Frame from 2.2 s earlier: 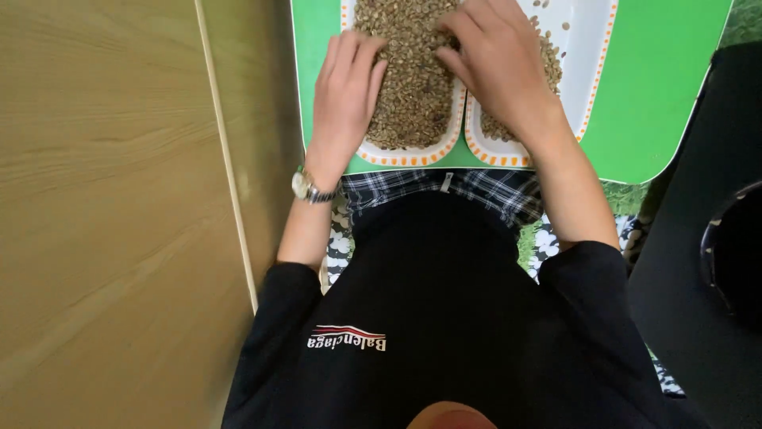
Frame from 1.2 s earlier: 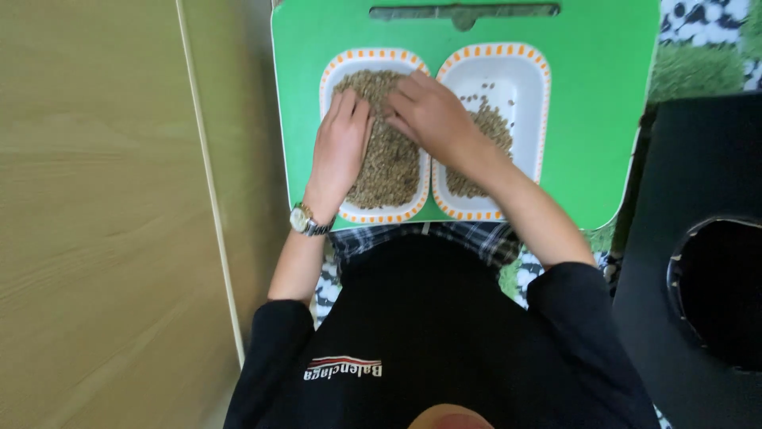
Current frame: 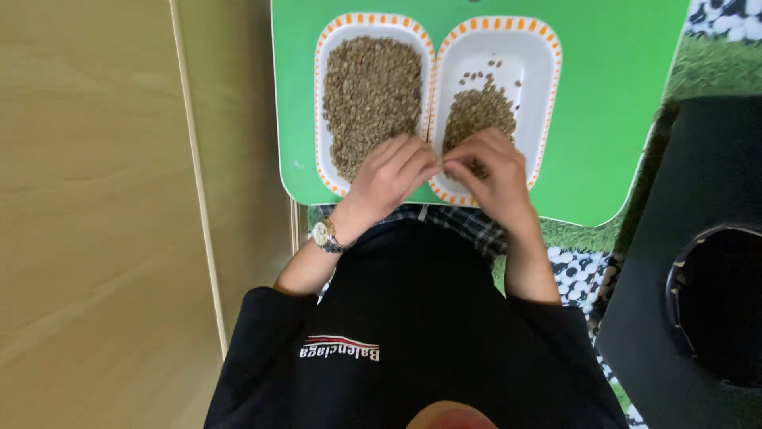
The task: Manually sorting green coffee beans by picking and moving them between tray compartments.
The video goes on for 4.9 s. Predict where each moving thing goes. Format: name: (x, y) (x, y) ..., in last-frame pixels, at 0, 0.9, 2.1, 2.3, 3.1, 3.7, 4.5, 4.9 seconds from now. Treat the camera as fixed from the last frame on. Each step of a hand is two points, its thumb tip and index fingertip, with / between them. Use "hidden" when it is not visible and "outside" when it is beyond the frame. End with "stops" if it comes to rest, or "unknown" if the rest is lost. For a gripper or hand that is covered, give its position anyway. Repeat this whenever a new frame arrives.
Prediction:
left hand: (442, 164)/(435, 158) (375, 80)/(376, 70) (369, 85)/(380, 67) (368, 87)/(379, 68) (368, 87)/(381, 68) (408, 114)/(405, 123) (449, 155)/(450, 158) (450, 158)/(449, 168)
right hand: (443, 162)/(448, 158) (465, 145)/(468, 138) (466, 149)/(470, 141) (464, 149)/(469, 142) (461, 152)/(467, 145) (458, 151)/(464, 142) (451, 155)/(458, 157) (453, 162)/(453, 165)

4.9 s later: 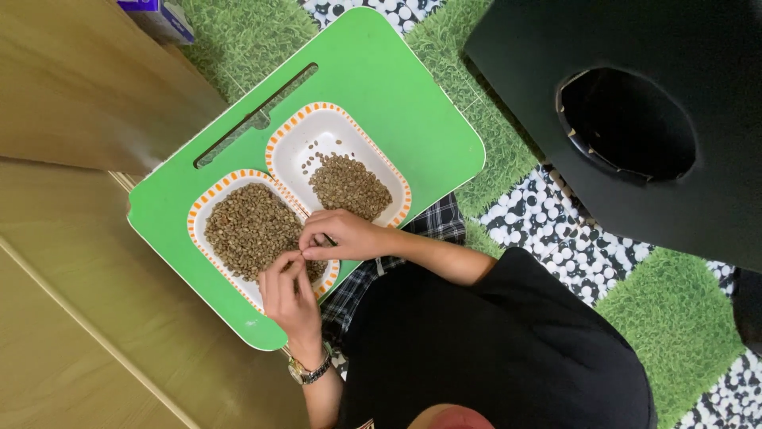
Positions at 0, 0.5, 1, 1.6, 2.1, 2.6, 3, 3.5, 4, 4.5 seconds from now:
green coffee bean: (301, 253) (297, 263) (293, 273) (314, 236) hidden hidden hidden hidden hidden hidden
left hand: (301, 255)/(305, 263) (293, 272)/(297, 271) (294, 272)/(291, 272) (311, 256)/(300, 267) (226, 273)/(220, 273) (194, 300)/(155, 286) (190, 295)/(159, 285) (193, 292)/(160, 283) stops
right hand: (307, 254)/(312, 253) (322, 237)/(319, 231) (295, 270)/(292, 270) (313, 231)/(318, 230) (318, 204)/(316, 185) (335, 191)/(319, 172) stops

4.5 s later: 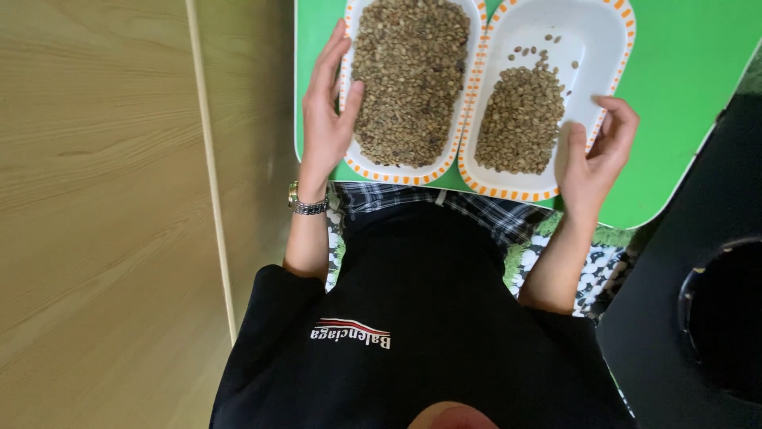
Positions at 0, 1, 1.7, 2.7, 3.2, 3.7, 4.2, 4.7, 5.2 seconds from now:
left hand: (361, 86)/(353, 39) (390, 63)/(395, 39) (445, 112)/(447, 115) (502, 157)/(511, 158) (519, 166)/(535, 162) (513, 166)/(517, 160) (423, 174)/(412, 154) (419, 163)/(416, 141) (399, 136)/(410, 102)
right hand: (574, 131)/(603, 100) (546, 118)/(568, 100) (511, 138)/(514, 130) (517, 155)/(523, 162) (523, 159)/(526, 164) (521, 165)/(524, 165) (532, 154)/(542, 156) (446, 179)/(455, 150) (414, 145)/(420, 115)

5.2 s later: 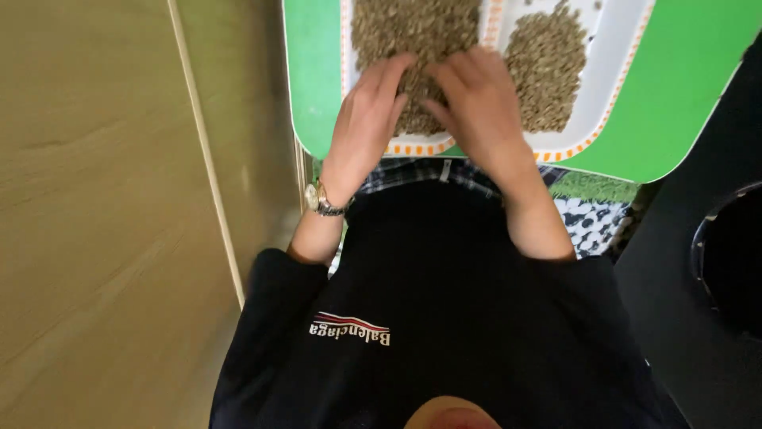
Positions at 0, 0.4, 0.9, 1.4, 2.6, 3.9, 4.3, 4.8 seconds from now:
left hand: (405, 95)/(413, 54) (411, 102)/(413, 74) (433, 111)/(431, 100) (430, 114)/(433, 104) (427, 114)/(426, 101) (547, 139)/(544, 125) (456, 126)/(455, 119) (363, 85)/(351, 61)
right hand: (421, 104)/(426, 69) (425, 105)/(429, 78) (438, 98)/(448, 92) (450, 109)/(448, 98) (452, 114)/(450, 106) (559, 117)/(565, 110) (510, 92)/(523, 82) (388, 74)/(383, 44)

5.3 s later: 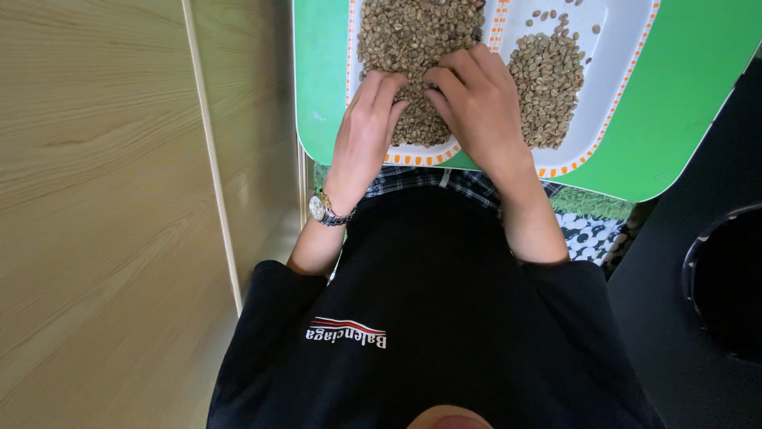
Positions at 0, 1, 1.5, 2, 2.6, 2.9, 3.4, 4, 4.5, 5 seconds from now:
left hand: (404, 106)/(405, 80) (424, 108)/(417, 101) (530, 128)/(531, 118) (585, 123)/(579, 125) (582, 117)/(580, 115) (582, 112)/(576, 110) (535, 103)/(529, 94) (453, 91)/(447, 70) (449, 82)/(451, 75) (403, 75)/(402, 67)
right hand: (429, 90)/(429, 75) (557, 90)/(565, 93) (586, 107)/(599, 108) (579, 118)/(591, 114) (581, 116)/(586, 115) (589, 111)/(598, 115) (590, 97)/(615, 84) (464, 81)/(455, 53) (454, 76)/(460, 74) (432, 65)/(437, 61)

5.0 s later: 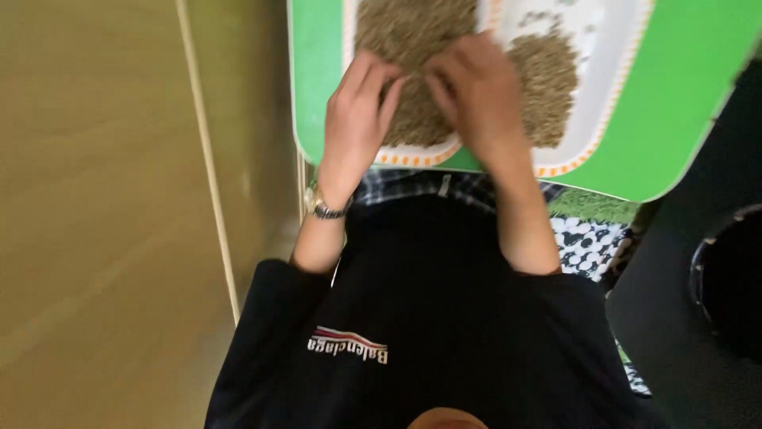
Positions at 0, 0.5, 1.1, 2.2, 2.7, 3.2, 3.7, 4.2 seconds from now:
left hand: (400, 83)/(398, 76) (393, 81)/(391, 73) (393, 78)/(390, 75) (386, 87)/(381, 85) (372, 72)/(371, 58) (377, 76)/(375, 66) (480, 103)/(481, 99) (534, 147)/(499, 141)
right hand: (428, 75)/(433, 71) (435, 78)/(436, 64) (430, 67)/(431, 60) (503, 93)/(509, 86) (553, 97)/(555, 93) (561, 99)/(565, 92) (549, 104)/(556, 99) (550, 103)/(560, 108)

